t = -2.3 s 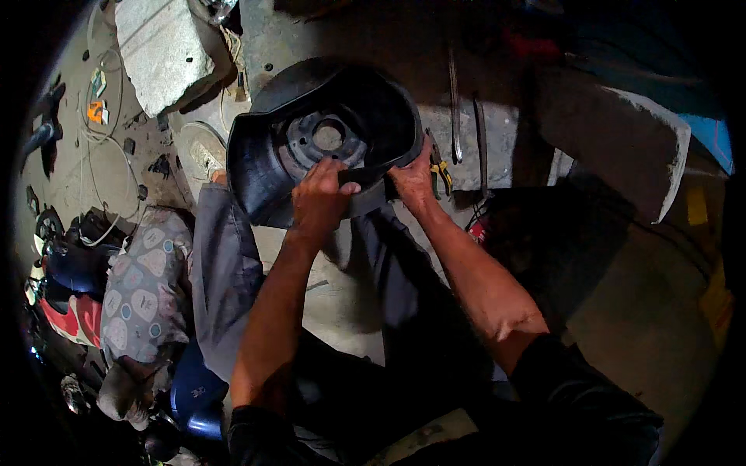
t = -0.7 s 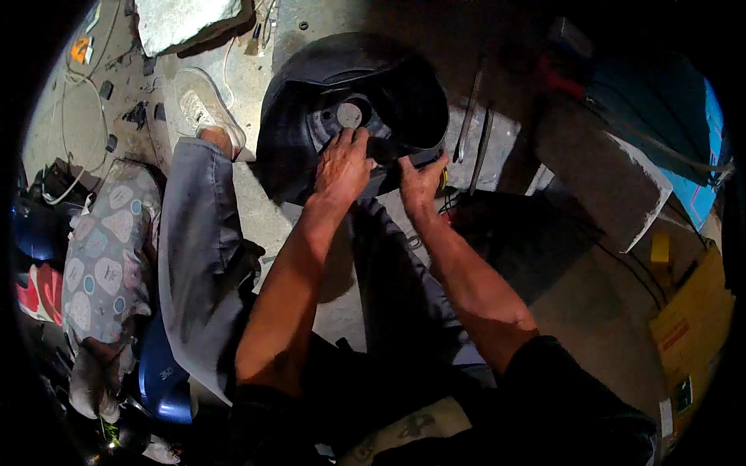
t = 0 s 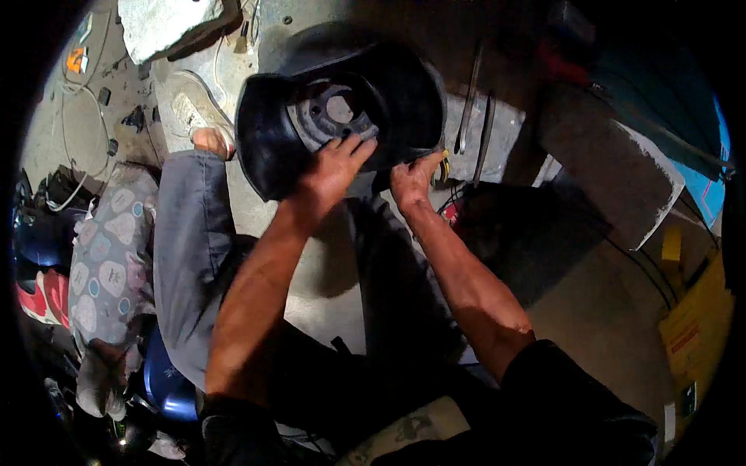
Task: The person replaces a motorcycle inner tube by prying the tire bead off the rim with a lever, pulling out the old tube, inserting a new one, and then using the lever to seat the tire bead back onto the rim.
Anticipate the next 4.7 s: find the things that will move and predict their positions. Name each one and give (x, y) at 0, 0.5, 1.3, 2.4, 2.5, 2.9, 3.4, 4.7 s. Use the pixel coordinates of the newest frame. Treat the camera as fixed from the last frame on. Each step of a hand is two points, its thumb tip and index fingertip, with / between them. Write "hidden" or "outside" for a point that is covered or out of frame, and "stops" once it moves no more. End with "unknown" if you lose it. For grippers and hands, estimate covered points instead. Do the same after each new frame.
small black tire on metal rim: (344, 111) (350, 106) (346, 107) (361, 114) (365, 115) (357, 124) (362, 123) (370, 129)
black rubber inner tube: (274, 130) (276, 116) (280, 127) (308, 124) (314, 124) (301, 135) (308, 130) (312, 143)
left hand: (342, 175)/(371, 137) (349, 160)/(368, 122) (358, 160)/(366, 132) (387, 175)/(393, 160) (388, 175)/(395, 163) (384, 166)/(387, 142) (408, 163)/(400, 145) (405, 210)/(399, 166)
right hand: (402, 160)/(431, 144) (398, 151)/(438, 135) (404, 143)/(434, 127) (417, 154)/(445, 157) (417, 152)/(445, 156) (407, 167)/(440, 167) (404, 166)/(442, 168) (418, 160)/(450, 139)

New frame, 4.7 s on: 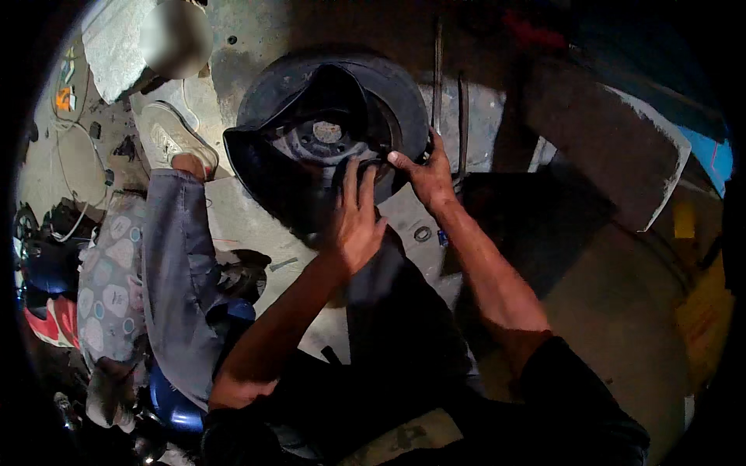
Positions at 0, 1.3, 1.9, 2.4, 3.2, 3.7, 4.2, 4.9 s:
small black tire on metal rim: (330, 133) (328, 130) (331, 126) (329, 108) (329, 96) (335, 92) (320, 109) (314, 115)
black rubber inner tube: (270, 157) (273, 145) (274, 147) (282, 92) (290, 94) (299, 90) (280, 105) (280, 114)
left hand: (376, 213)/(363, 168) (306, 211)/(321, 187) (307, 234)/(315, 218) (300, 199)/(315, 172) (314, 177)/(324, 150) (322, 176)/(330, 159) (352, 176)/(360, 139) (360, 148)/(360, 136)
right hand: (384, 158)/(421, 131) (339, 186)/(376, 186) (335, 183)/(372, 185) (332, 168)/(369, 178) (341, 152)/(378, 158) (349, 146)/(389, 166) (349, 162)/(396, 161) (345, 177)/(392, 164)

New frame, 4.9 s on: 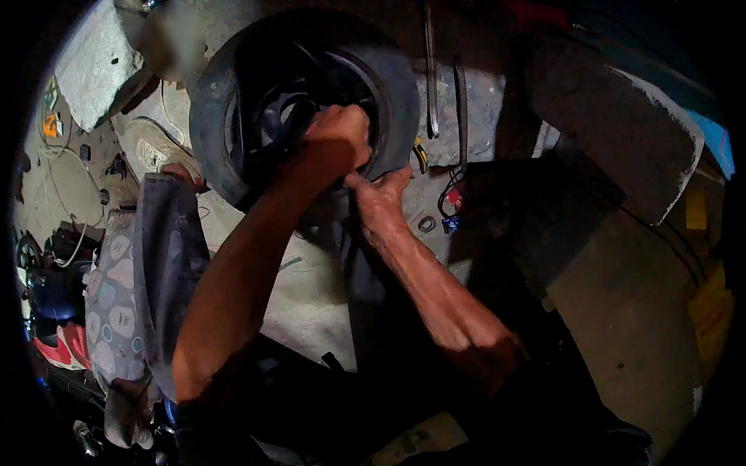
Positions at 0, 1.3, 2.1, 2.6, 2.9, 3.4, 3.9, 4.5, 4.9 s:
small black tire on metal rim: (303, 113) (303, 126) (302, 131) (292, 129) (307, 129) (317, 131) (302, 142) stops
black rubber inner tube: (266, 116) (247, 117) (249, 137) (237, 130) (257, 122) (337, 90) (324, 131) (327, 119) (320, 127)
left hand: (356, 145)/(354, 132) (334, 206)/(339, 192) (362, 215)/(335, 162) (340, 183)/(326, 144) (357, 221)/(342, 194) (247, 140)/(202, 129) (302, 155)/(302, 148) (321, 135)/(283, 132) (293, 127)/(282, 123)
right hand: (341, 177)/(392, 158) (352, 172)/(402, 150) (350, 156)/(415, 121) (339, 153)/(403, 122) (341, 103)/(396, 40) (367, 142)/(414, 104) (378, 151)/(386, 106) (334, 85)/(306, 38) (334, 71)/(311, 39)

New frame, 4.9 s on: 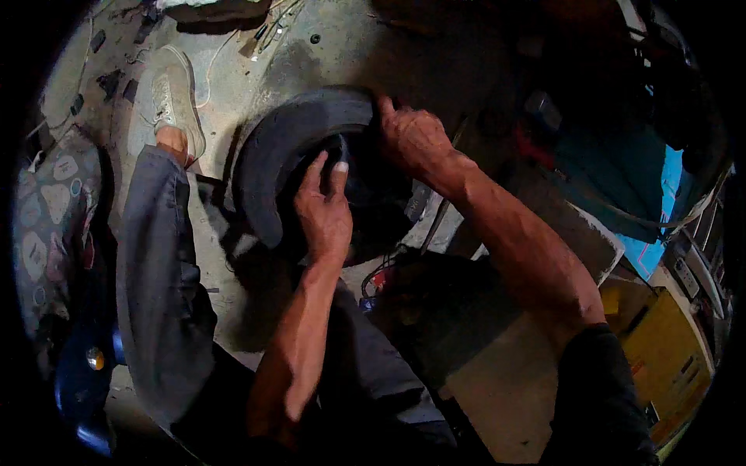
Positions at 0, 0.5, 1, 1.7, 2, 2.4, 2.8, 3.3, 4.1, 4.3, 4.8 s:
small black tire on metal rim: (328, 175) (307, 178) (323, 181) (297, 188) (303, 191) (295, 191) (301, 193) (309, 191) (307, 202) (305, 195) (300, 196)
black rubber inner tube: (361, 175) (349, 202) (358, 197) (349, 198) (350, 219) (329, 221) (330, 234) (328, 238) (323, 233) (321, 239) (317, 237)
left hand: (346, 162)/(323, 152) (366, 149)/(344, 153) (376, 170)/(359, 163) (352, 197)/(339, 182) (366, 193)/(352, 174) (357, 195)/(351, 190) (366, 204)/(363, 195) (347, 218)/(342, 213) (355, 228)/(349, 210) (364, 214)/(359, 203) (375, 215)/(352, 191)
right hand: (387, 136)/(384, 101) (387, 193)/(408, 159) (391, 200)/(425, 149) (365, 213)/(392, 183) (372, 217)/(404, 179) (361, 221)/(393, 187) (373, 210)/(401, 169) (349, 235)/(398, 206) (348, 243)/(393, 203) (353, 241)/(399, 201) (362, 229)/(396, 199)

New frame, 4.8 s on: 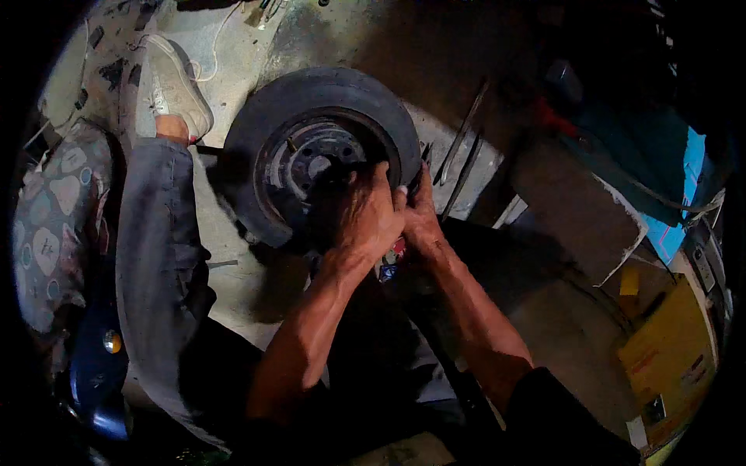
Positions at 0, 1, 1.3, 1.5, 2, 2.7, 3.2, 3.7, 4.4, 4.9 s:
small black tire on metal rim: (321, 160) (354, 150) (350, 149) (346, 154) (342, 156) (338, 166) (360, 154) (349, 156) stops
black rubber inner tube: (338, 200) (382, 199) (372, 187) (368, 188) (367, 198) (363, 207) (392, 199) hidden hidden hidden
left hand: (398, 177)/(374, 153) (356, 237)/(358, 190) (362, 191)/(337, 193) (358, 182)/(340, 174) (403, 190)/(399, 176) (387, 201)/(379, 190) (383, 211)/(389, 187) (375, 198)/(376, 191) (385, 241)/(381, 209) (356, 224)/(358, 207)
right hand: (384, 192)/(420, 162) (397, 200)/(436, 181) (385, 192)/(430, 177) (380, 196)/(433, 176) (393, 205)/(428, 187) (389, 206)/(436, 177) (403, 197)/(455, 175) (403, 202)/(446, 185) (403, 204)/(448, 183) (393, 216)/(379, 197)

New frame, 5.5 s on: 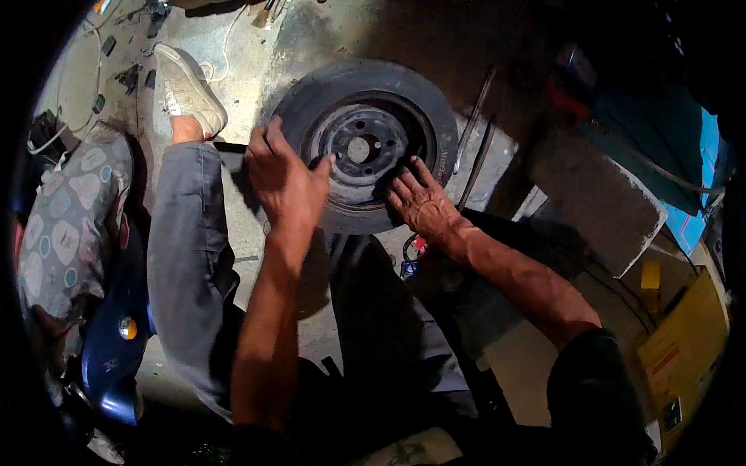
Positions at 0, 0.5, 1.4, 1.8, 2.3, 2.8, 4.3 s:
small black tire on metal rim: (359, 149) (347, 133) (347, 133) (347, 128) (361, 139) (368, 138) (380, 156)
left hand: (329, 158)/(291, 122) (302, 115)/(275, 76) (366, 178)/(385, 159) (366, 167)/(395, 146) (387, 165)/(418, 141) (406, 166)/(423, 140) (403, 187)/(428, 155)
right hand: (408, 205)/(394, 190) (396, 216)/(381, 193) (397, 164)/(449, 129) (408, 151)/(454, 101) (415, 167)/(468, 133) (429, 163)/(471, 118) (436, 177)/(478, 135)

